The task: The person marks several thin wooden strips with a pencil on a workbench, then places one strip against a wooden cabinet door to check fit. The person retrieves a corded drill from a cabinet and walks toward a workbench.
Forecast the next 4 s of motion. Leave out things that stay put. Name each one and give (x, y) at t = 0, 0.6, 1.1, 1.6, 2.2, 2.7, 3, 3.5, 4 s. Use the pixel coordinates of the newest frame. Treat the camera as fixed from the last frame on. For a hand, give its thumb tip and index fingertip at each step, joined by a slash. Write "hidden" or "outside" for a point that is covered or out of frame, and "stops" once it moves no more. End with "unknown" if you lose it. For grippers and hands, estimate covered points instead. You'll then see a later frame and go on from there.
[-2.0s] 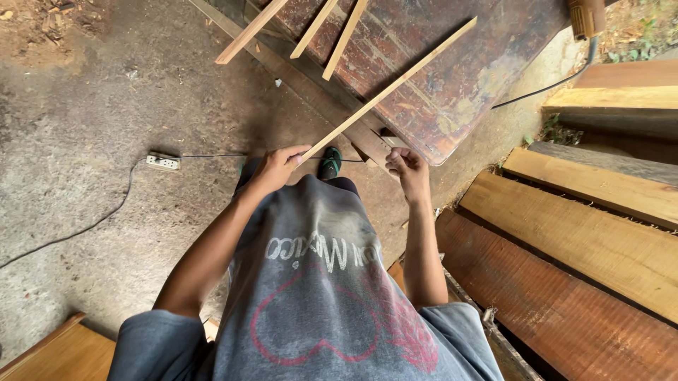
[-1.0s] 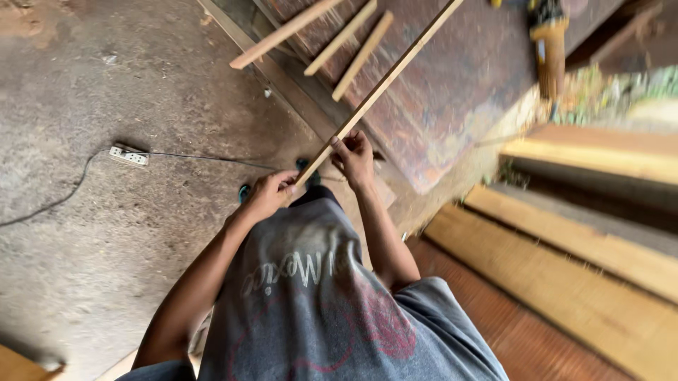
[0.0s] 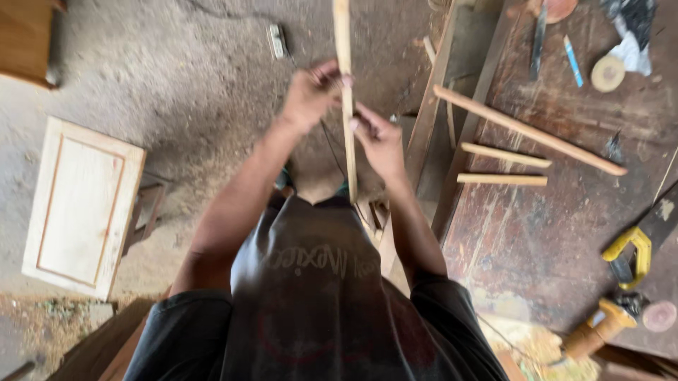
long pale wooden strip: (345, 79) (262, 74) (273, 43) (247, 53) (247, 50) (266, 48) (259, 46) (217, 71) (90, 178)
left hand: (351, 77)/(352, 65) (242, 48)/(248, 43) (280, 52)/(282, 34) (250, 49)/(257, 32) (257, 53)/(264, 47) (269, 53)/(268, 51) (271, 58)/(266, 57) (214, 71)/(213, 73) (89, 173)/(102, 172)
right hand: (353, 119)/(356, 99) (375, 159)/(377, 148) (389, 161)/(398, 149) (395, 147)/(403, 136) (382, 154)/(388, 139) (386, 151)/(380, 152) (386, 151)/(380, 152) (365, 139)/(365, 132) (210, 112)/(209, 99)

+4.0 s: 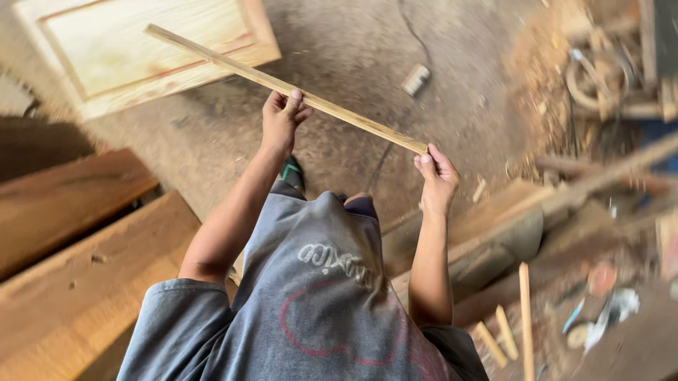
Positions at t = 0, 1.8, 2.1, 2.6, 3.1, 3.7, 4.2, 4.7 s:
long pale wooden strip: (288, 90) (174, 88) (175, 91) (177, 86) (165, 79) (181, 84) stops
left hand: (298, 91)/(299, 95) (125, 124)/(111, 117) (114, 138)/(99, 133) unknown
right hand: (427, 158)/(431, 148) (268, 50)/(269, 43) (268, 51)/(269, 44) (269, 50)/(269, 46) (266, 49)/(265, 40) (266, 50)/(285, 37) (277, 48)/(285, 37) (274, 51)/(285, 38)

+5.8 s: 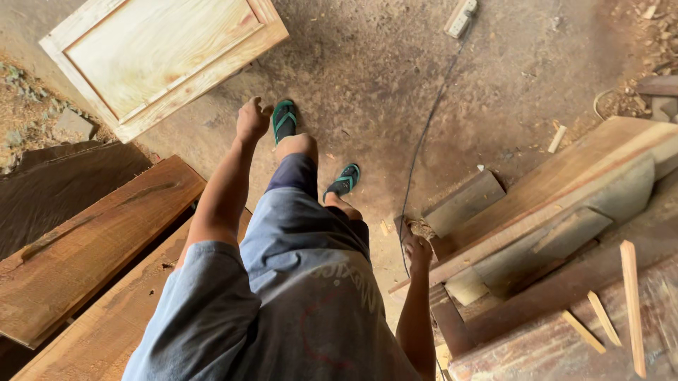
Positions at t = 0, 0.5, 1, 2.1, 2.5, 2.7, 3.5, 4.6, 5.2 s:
left hand: (273, 107)/(259, 97) (211, 88)/(187, 87) (203, 88)/(166, 93) (203, 88)/(168, 93) (210, 115)/(188, 102) (231, 143)/(215, 125) (230, 163)/(230, 147) (203, 145)/(202, 137) (206, 133)/(204, 130)
right hand: (413, 222)/(413, 222) (308, 76)/(321, 78) (269, 37)/(286, 50) (274, 44)/(296, 58) (338, 132)/(359, 134) (363, 190)/(371, 190) (363, 248)/(364, 244) (313, 228)/(323, 230) (331, 235)/(344, 238)

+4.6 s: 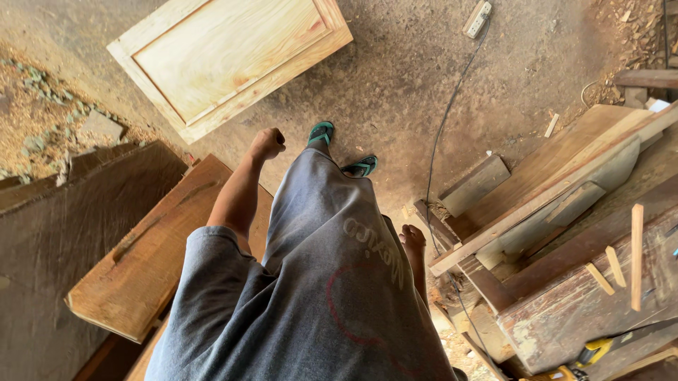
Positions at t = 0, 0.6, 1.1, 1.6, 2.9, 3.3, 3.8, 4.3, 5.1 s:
long reddish wooden strip: (637, 257) (637, 257) (637, 257) (637, 257) (667, 271) outside outside (502, 97) (451, 68)
left hand: (285, 146)/(283, 139) (315, 137)/(312, 134) (405, 121)/(403, 121) (542, 144)/(540, 138) (602, 220)/(599, 217) (592, 227)/(594, 223) (675, 160)/(667, 146) (495, 95)/(490, 99) (472, 76)/(469, 81)
right hand: (401, 213)/(403, 215) (416, 218)/(419, 221) (445, 235)/(440, 242) (517, 256)/(510, 255) (618, 237)/(623, 236) (632, 250)/(631, 252) (640, 198)/(651, 180) (561, 151)/(558, 133) (528, 133)/(521, 113)

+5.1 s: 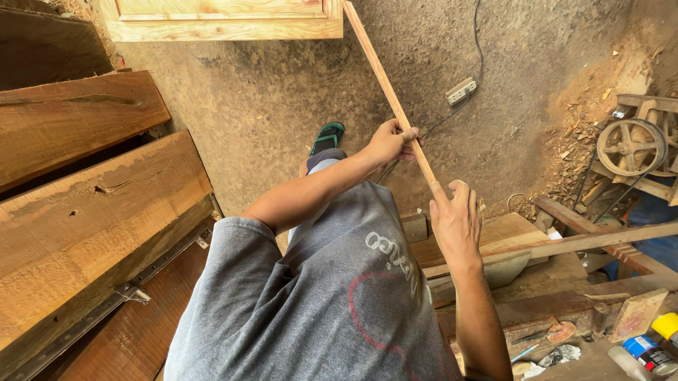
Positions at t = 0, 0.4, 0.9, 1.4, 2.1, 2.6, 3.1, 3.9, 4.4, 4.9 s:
long reddish wooden strip: (395, 106) (393, 107) (557, 187) outside hidden hidden hidden hidden hidden hidden
left hand: (416, 127)/(412, 131) (409, 128)/(407, 132) (454, 174)/(453, 169) (456, 187)/(450, 177) (439, 118)/(430, 102) outside outside unknown
right hand: (432, 203)/(434, 182) (429, 202)/(432, 182) (472, 271)/(484, 271) outside (536, 262)/(557, 272) (574, 88)/(573, 87) outside outside unknown

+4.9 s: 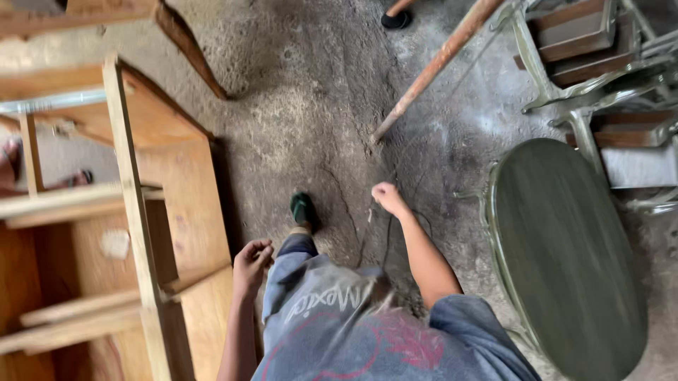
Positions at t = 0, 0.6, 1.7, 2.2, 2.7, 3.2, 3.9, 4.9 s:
left hand: (272, 247)/(272, 242) outside outside outside outside outside outside outside
right hand: (370, 189)/(370, 190) (384, 74)/(384, 79) (478, 22)/(474, 29) outside outside outside outside outside

